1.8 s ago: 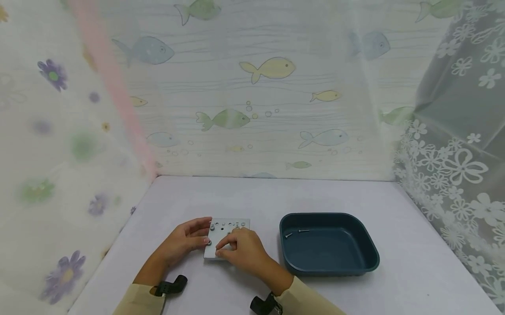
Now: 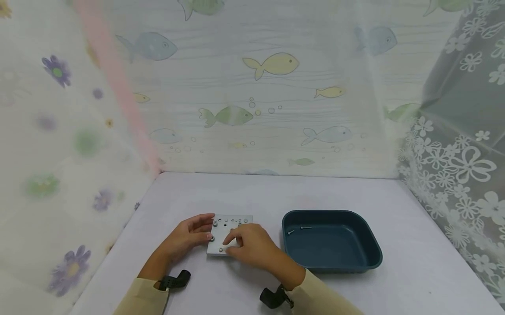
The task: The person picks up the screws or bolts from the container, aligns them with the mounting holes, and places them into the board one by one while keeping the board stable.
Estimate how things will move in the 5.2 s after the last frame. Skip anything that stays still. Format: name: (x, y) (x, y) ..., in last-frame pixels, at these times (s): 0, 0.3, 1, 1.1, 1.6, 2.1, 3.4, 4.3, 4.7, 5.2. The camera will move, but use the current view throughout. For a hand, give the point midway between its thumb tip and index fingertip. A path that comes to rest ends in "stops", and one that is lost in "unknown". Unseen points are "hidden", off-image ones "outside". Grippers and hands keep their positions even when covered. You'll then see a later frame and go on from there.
small silver screw: (305, 227) (305, 227) hidden hidden hidden (304, 230) (299, 227) (256, 208) (238, 210) (224, 219)
right hand: (223, 247) (234, 240) (279, 224) (285, 222) (297, 225) (301, 230) (299, 229) (254, 207) (237, 208) (222, 215)

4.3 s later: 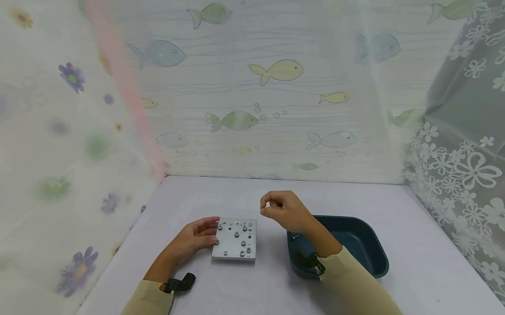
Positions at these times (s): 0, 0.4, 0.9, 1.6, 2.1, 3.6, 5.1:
small silver screw: (261, 211) (244, 212) (229, 221) (226, 224) (227, 224) stops
right hand: (259, 209) (242, 210) (227, 217) (224, 222) (224, 222) (226, 225) (231, 219)

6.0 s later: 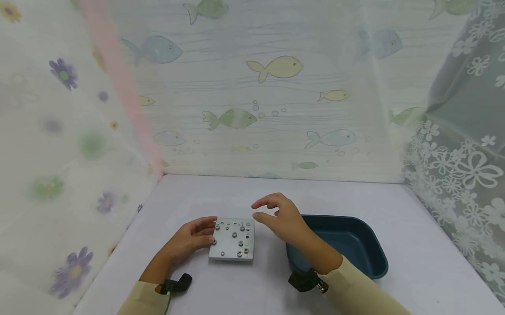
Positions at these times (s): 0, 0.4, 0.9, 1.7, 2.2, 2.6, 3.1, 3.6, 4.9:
small silver screw: (294, 237) (294, 237) (294, 237) (294, 239) (295, 238) (296, 235) (295, 235) (292, 229) (252, 228)
right hand: (250, 211) (273, 218) (290, 234) (290, 240) (294, 241) (296, 239) (293, 238) (290, 228) (251, 227)

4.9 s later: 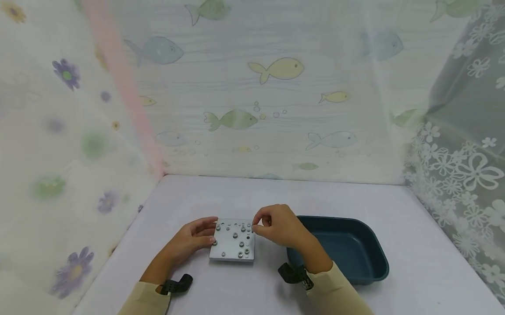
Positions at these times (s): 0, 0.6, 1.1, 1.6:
right hand: (252, 227) (246, 232) (246, 233) (247, 237)

